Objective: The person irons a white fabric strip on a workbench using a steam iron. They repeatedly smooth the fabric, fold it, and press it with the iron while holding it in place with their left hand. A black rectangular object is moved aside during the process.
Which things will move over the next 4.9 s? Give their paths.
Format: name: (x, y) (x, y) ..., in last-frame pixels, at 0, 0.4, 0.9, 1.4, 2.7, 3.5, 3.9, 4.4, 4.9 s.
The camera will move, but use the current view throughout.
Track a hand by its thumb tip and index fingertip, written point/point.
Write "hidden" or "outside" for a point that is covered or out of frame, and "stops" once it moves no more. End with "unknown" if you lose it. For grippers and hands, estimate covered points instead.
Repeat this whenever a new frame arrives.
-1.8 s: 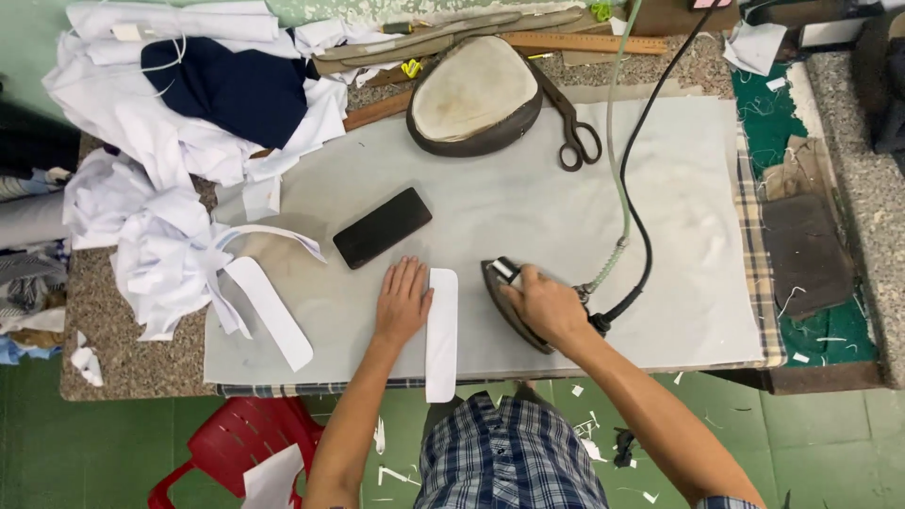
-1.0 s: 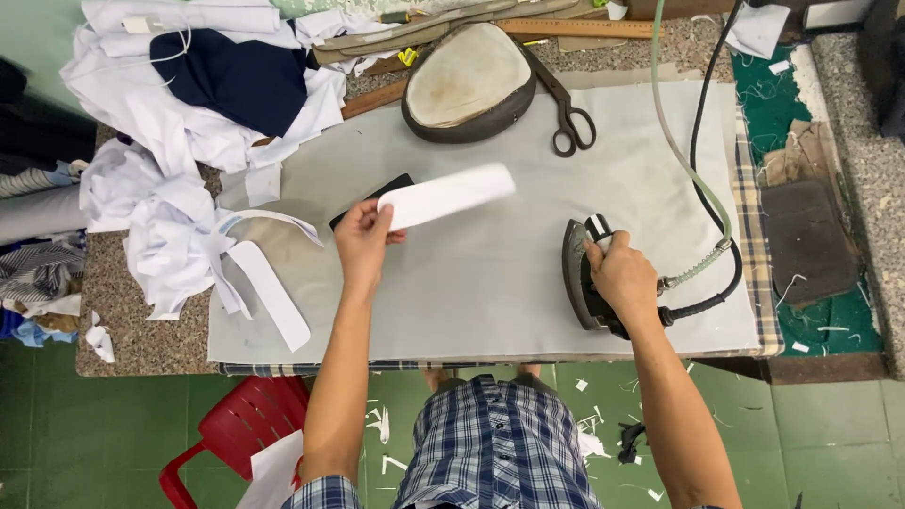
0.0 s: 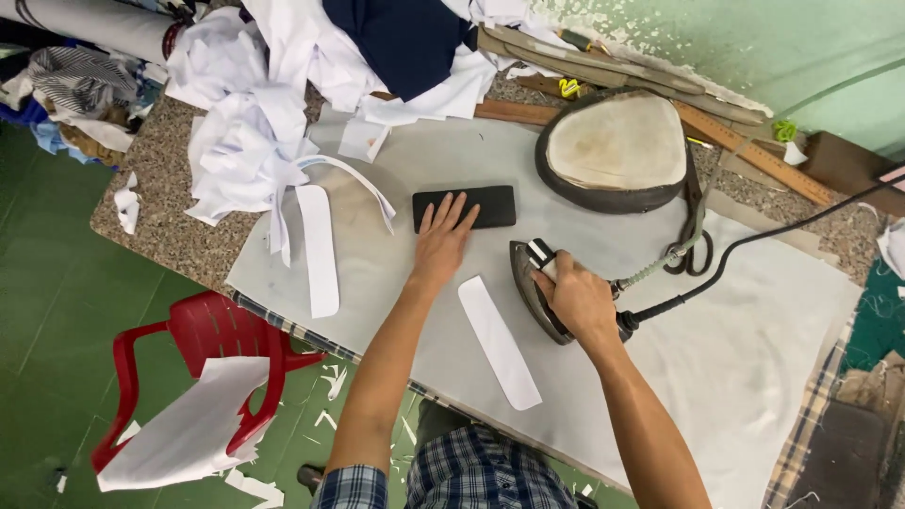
steam iron: (549, 290) (553, 279) (571, 319) (573, 326) (472, 247) stops
white fabric strip: (499, 344) (499, 344) (499, 344) (499, 344) (499, 344) (499, 344) (499, 344) (519, 357) (517, 357)
black smartphone: (464, 208) (480, 192) stops
left hand: (465, 231)/(477, 207) (484, 329)/(478, 289) (527, 404)/(505, 358) (516, 362)/(491, 327) (501, 331)/(488, 315) (495, 333)/(490, 320) (508, 338)/(503, 324) stops
right hand: (535, 277)/(561, 261) (537, 265)/(555, 243) (557, 321)/(575, 299) (557, 331)/(580, 305) (447, 225)/(461, 198) (560, 384)/(566, 376) (556, 384)/(559, 381) (544, 381)/(550, 373) (535, 386)/(544, 383)

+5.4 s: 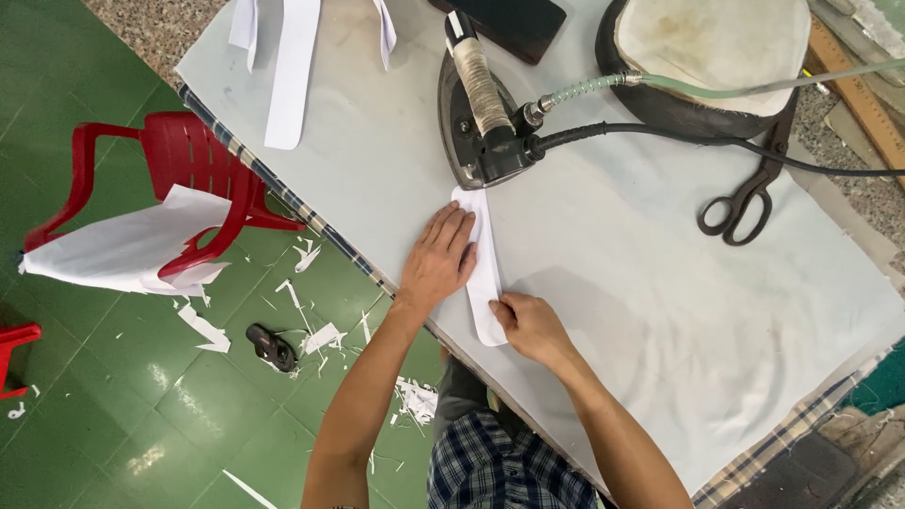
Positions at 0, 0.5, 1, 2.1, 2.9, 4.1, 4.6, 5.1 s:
steam iron: (479, 119) (479, 119) (479, 119) (479, 119) (484, 173) stops
left hand: (476, 242)/(476, 213) (492, 272)/(489, 233) (492, 272)/(490, 235) (494, 277)/(493, 239) (494, 298)/(496, 269) (484, 301)/(478, 272) (485, 300)/(478, 273) (489, 306)/(483, 276)
right hand: (495, 304)/(497, 316) (498, 315)/(507, 321) (498, 313)/(502, 323) (502, 319)/(508, 326) (486, 189)/(488, 134) (521, 283)/(516, 267) (489, 231)/(501, 190) (512, 345)/(509, 338)

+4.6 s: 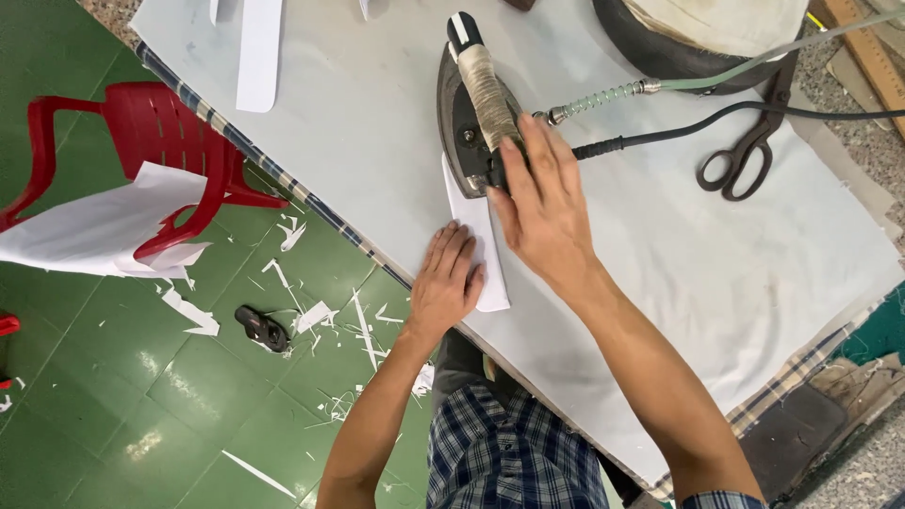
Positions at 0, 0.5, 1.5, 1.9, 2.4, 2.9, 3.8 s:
steam iron: (481, 123) (481, 123) (481, 123) (481, 123) (481, 123) (481, 123) (485, 162)
left hand: (483, 264)/(476, 236) (488, 270)/(481, 239) (478, 274)/(489, 248) (478, 274)/(492, 250) (479, 273)/(496, 251) (481, 274)/(497, 251) (503, 326)/(510, 300)
right hand: (490, 185)/(503, 139) (512, 309)/(508, 303) (501, 291)/(502, 296) (503, 294)/(500, 302) (507, 292)/(508, 301) (507, 295)/(508, 302) (484, 162)/(492, 109)

